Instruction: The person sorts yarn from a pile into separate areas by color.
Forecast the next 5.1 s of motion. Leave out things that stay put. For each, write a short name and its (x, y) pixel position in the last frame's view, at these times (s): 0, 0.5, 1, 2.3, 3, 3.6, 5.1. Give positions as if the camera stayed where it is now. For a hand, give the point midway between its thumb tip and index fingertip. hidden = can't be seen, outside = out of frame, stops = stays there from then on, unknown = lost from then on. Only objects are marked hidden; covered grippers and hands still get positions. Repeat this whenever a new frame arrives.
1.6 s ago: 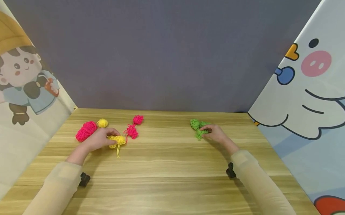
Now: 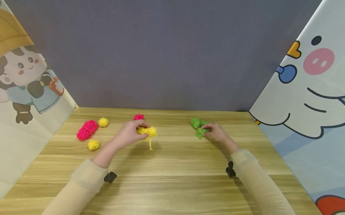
yellow yarn bundle with loose tail: (148, 131) (160, 132) (173, 136) (190, 143) stops
left hand: (150, 133) (163, 133) (176, 137) (193, 143) (193, 145) (192, 144) (180, 129)

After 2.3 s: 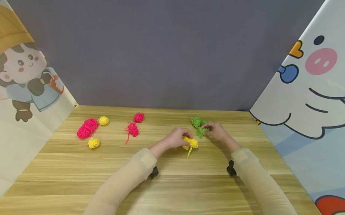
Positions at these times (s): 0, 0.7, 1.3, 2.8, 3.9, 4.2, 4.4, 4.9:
left hand: (193, 143) (193, 145) (193, 143) (180, 128) (153, 119) (143, 120) (137, 121) (120, 129)

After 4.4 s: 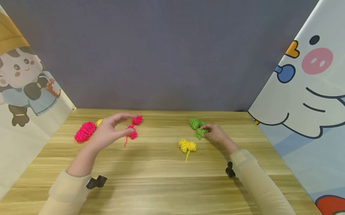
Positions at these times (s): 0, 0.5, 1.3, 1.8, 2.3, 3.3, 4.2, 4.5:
coarse yellow yarn ball: (90, 146) (90, 146) (90, 146) (90, 146) (92, 147) (100, 137) (116, 125) (125, 124)
left hand: (135, 124) (118, 132) (101, 143) (97, 149) (96, 150) (104, 139) (120, 127) (128, 125)

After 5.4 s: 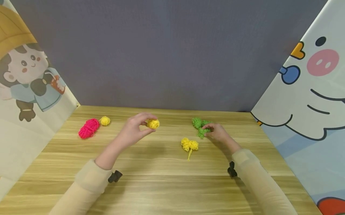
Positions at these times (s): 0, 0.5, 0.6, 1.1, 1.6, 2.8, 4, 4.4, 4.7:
coarse yellow yarn ball: (153, 124) (167, 131) (170, 132) (174, 138) (175, 139) (177, 143) stops
left hand: (156, 126) (171, 133) (173, 134) (178, 139) (179, 142) (180, 145) (169, 130) (161, 125) (155, 121)

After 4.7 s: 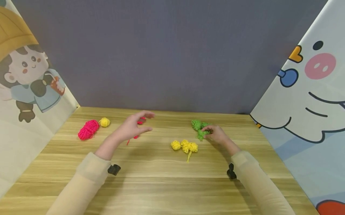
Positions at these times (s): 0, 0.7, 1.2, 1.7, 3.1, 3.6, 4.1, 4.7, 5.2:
smooth yellow yarn ball: (105, 122) (105, 122) (105, 122) (105, 122) (105, 122) (107, 123) (106, 121) (108, 117) (110, 114)
left hand: (154, 122) (137, 114) (125, 111) (116, 114) (106, 122) (107, 123) (107, 122) (108, 118) (111, 114)

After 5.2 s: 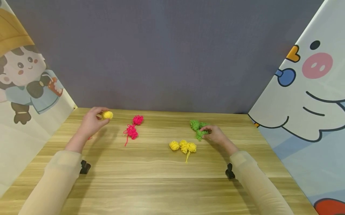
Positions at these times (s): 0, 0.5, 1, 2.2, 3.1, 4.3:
smooth yellow yarn ball: (108, 115) (111, 111) (119, 111) (157, 126) (176, 144) (180, 151)
left hand: (109, 115) (112, 111) (120, 111) (159, 128) (178, 146) (182, 153)

